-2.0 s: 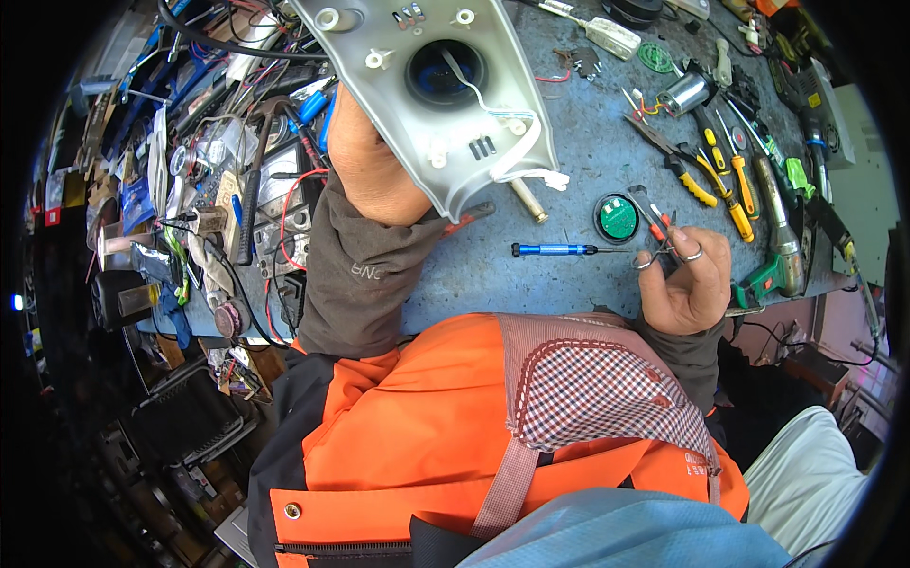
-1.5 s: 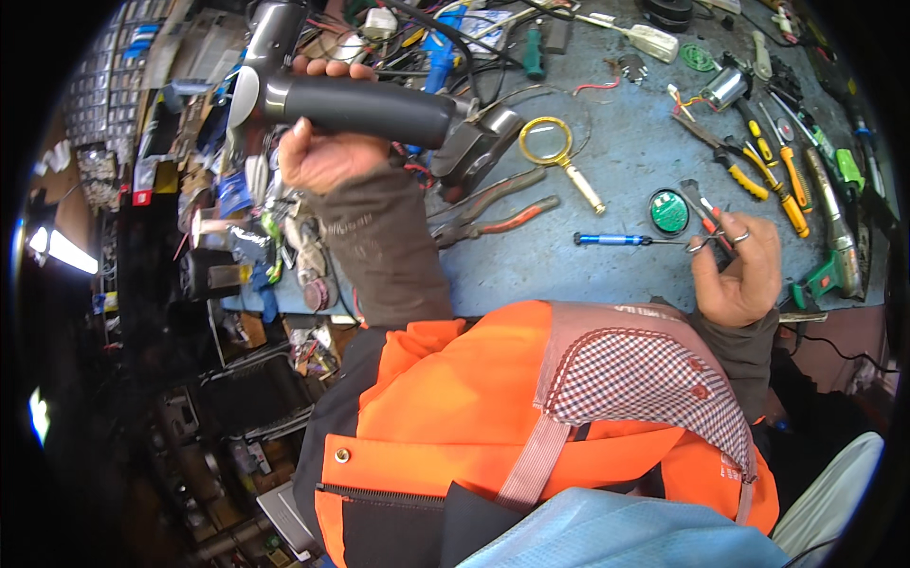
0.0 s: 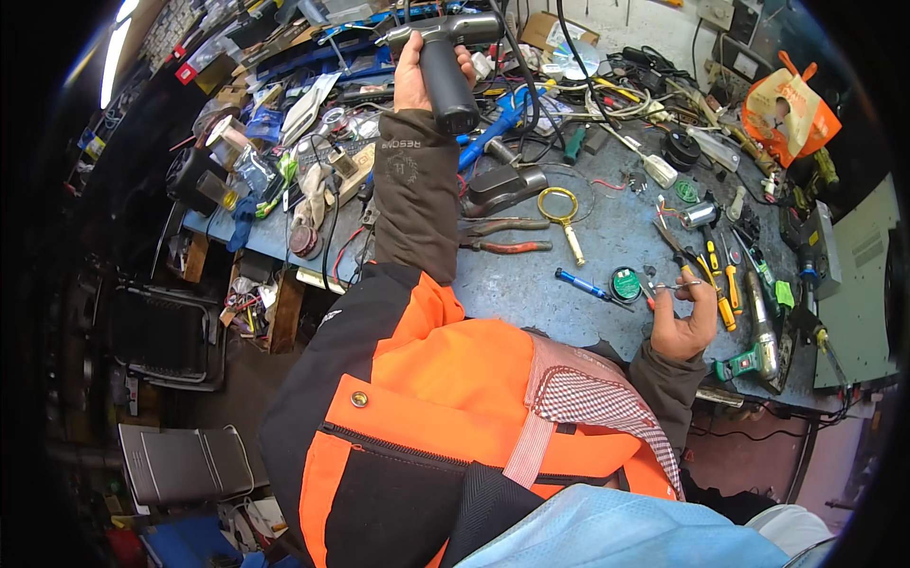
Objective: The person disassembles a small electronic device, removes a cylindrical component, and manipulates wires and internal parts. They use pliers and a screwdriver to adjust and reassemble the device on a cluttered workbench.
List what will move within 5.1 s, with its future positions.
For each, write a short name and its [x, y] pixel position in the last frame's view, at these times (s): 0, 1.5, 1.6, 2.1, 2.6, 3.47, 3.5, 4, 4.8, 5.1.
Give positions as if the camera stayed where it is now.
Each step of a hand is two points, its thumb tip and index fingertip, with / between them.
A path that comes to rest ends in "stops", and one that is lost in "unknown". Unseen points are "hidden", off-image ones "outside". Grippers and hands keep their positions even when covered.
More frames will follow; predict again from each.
gray massage gun housing: [445, 60] [424, 75] [432, 75] [427, 73] [428, 75] [492, 67] [501, 73] hidden hidden hidden
left hand: [409, 33]/[463, 44] [390, 34]/[420, 35] [386, 35]/[416, 35] [386, 35]/[428, 36] [386, 35]/[429, 33] [535, 66]/[501, 38] [535, 66]/[501, 38] unknown

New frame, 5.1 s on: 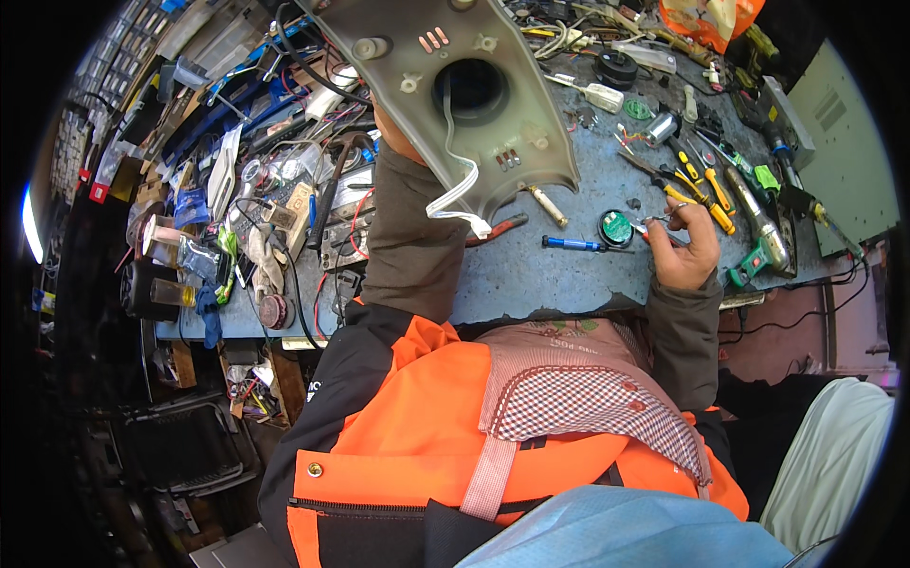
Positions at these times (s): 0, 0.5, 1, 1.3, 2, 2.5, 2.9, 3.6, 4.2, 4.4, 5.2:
gray massage gun housing: hidden [529, 72] [578, 163] [574, 162] [559, 111] [576, 125] [568, 142] [565, 124] [560, 95] outside outside
steel ring-handled forceps: [661, 219] [686, 244] [680, 225] [696, 227] stops
right hand: [654, 220]/[670, 201] [682, 245]/[681, 225] [693, 233]/[683, 213] [685, 234]/[683, 212] [617, 222]/[638, 177] [617, 211]/[625, 191] [602, 187]/[611, 173] [614, 199]/[633, 191] [616, 195]/[634, 167] [643, 149]/[667, 122] [625, 132]/[645, 100]

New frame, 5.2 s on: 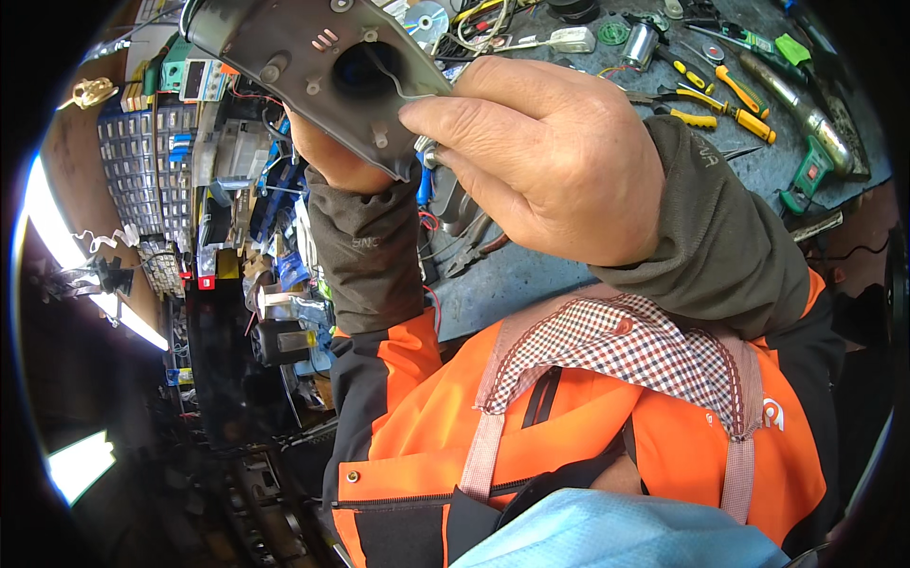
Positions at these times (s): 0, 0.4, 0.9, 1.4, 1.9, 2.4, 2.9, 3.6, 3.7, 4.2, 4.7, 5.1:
gray massage gun housing: [327, 64] [336, 68] [344, 72] [353, 72] [369, 79] [385, 82] [434, 92] [573, 138] [578, 140] [538, 127] [426, 89] [428, 126]
steel ring-handled forceps: [738, 153] [738, 153] [738, 153] [738, 153] [738, 153] [738, 153] [738, 153] [738, 153] [738, 153] [681, 170] [718, 148] [557, 104]
left hand: [295, 88]/[313, 38] [292, 105]/[330, 42] [289, 100]/[340, 37] [295, 102]/[339, 41] [305, 106]/[352, 44] [347, 96]/[357, 53] [400, 94]/[421, 62] [565, 175]/[563, 118] [567, 176]/[572, 118] [516, 167]/[525, 100] [384, 133]/[421, 67] [374, 144]/[434, 78]
right hand: [465, 150]/[432, 126] [460, 156]/[440, 134] [462, 151]/[437, 131] [465, 152]/[430, 125] [474, 131]/[423, 106] [494, 141]/[442, 85] [659, 142]/[642, 100] [715, 170]/[701, 151] [711, 167]/[696, 147] [710, 177]/[699, 151] [731, 239]/[705, 95] [639, 176]/[576, 10]

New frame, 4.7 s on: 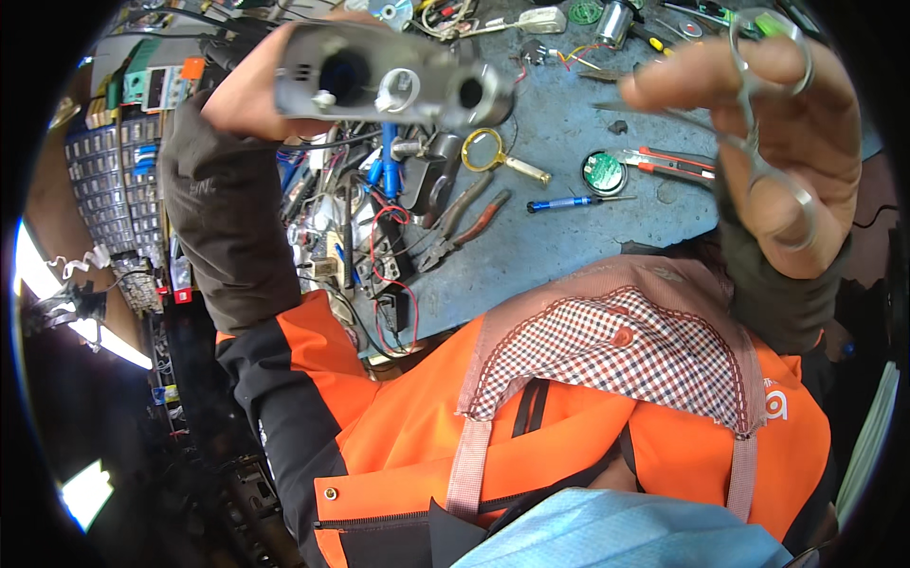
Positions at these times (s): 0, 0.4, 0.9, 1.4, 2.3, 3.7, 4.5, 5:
gray massage gun housing: [387, 78] [391, 117] [425, 154] [439, 174] [408, 207] [425, 213] [442, 225] [444, 215]
steel ring-handled forceps: [732, 131] [517, 95] [515, 85] [474, 131] [451, 162] [455, 176] [465, 167] [470, 156]
left hand: [344, 128]/[381, 55] [334, 141]/[396, 66] [352, 148]/[430, 101] [362, 152]/[432, 115] [356, 185]/[420, 141] [368, 196]/[417, 159] [383, 190]/[433, 168] [388, 185]/[454, 155]
right hand: [732, 229]/[705, 71] [630, 161]/outside [581, 151]/[529, 22] [499, 151]/[463, 101] [505, 172]/[471, 100] [500, 197]/[451, 109] [493, 182]/[456, 112] [532, 156]/[498, 94]

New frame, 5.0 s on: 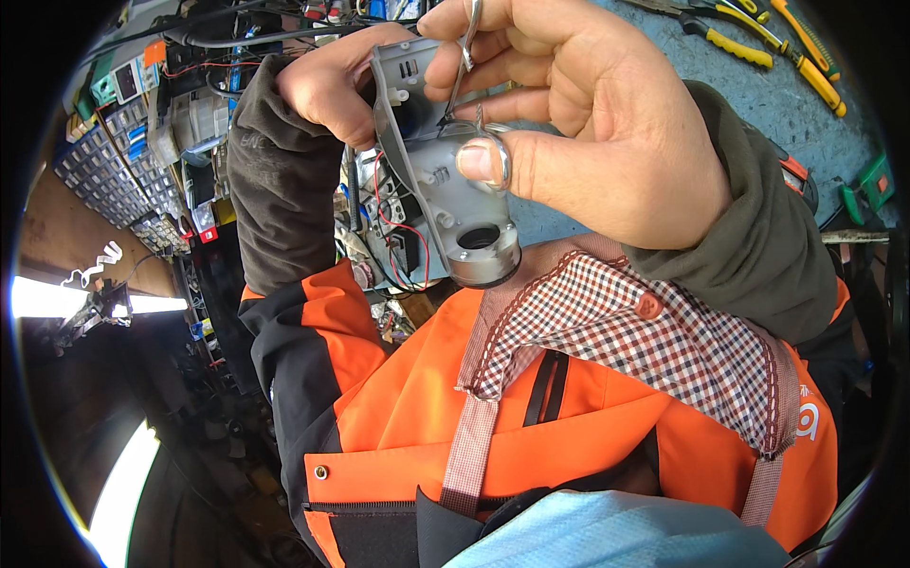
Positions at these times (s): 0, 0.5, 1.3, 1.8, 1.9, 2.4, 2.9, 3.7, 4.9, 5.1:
gray massage gun housing: [438, 170] [440, 161] [390, 139] [104, 290] [129, 286] [323, 150] [520, 65] [456, 77] [460, 78] [465, 74]
steel ring-handled forceps: [455, 111] [469, 93] [430, 174] [236, 546] [264, 531] [272, 370] [349, 323] [315, 289] [367, 303] [350, 293]
left hand: [366, 144]/[448, 94] [367, 143]/[442, 96] [387, 161]/[398, 87] unknown
right hand: [514, 154]/[459, 46] [471, 113]/[446, 55] [472, 193]/[393, 179] [247, 399]/[213, 530] [290, 417]/[259, 517] [387, 322]/[343, 344] [556, 209]/[468, 219] [527, 196]/[440, 217] [545, 432]/[355, 127] [553, 382]/[453, 77]

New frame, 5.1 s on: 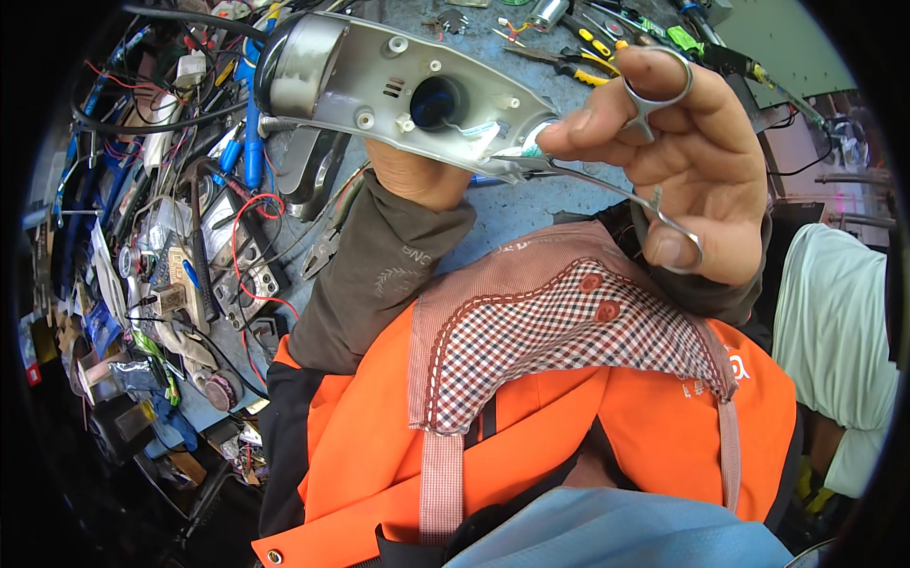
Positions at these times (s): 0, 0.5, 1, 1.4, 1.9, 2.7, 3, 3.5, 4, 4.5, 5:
gray massage gun housing: [401, 92] [398, 90] [357, 82] [357, 83] [363, 88] [379, 82] [369, 54] [438, 51] [443, 47] [424, 44] [412, 50]
steel ring-handled forceps: [604, 173] [648, 126] [672, 103] [590, 147] [606, 141] [606, 141] [606, 141] [606, 141] hidden hidden hidden
yellow-handled long-nose pliers: [569, 64] [569, 64] [569, 64] [569, 64] [569, 64] [613, 58] [622, 81] [607, 89] stops
left hand: [452, 105]/[443, 66] [358, 90]/[418, 61] [325, 95]/[376, 51] [301, 89]/[368, 48] [306, 91]/[374, 50] [410, 95]/[410, 55] [386, 75]/[382, 31] [482, 82]/[470, 39] [490, 83]/[468, 45] [489, 79]/[449, 34] [475, 86]/[452, 45]
right hand: [685, 265]/[644, 44] [713, 230]/[704, 22] [678, 155]/[679, 50] [594, 149]/[574, 129] [615, 110]/[604, 91] [665, 80]/[621, 68] [682, 133]/[626, 71] [607, 107]/[622, 75] [530, 145]/[533, 128] [545, 149]/[533, 137] [527, 158]/[529, 148]

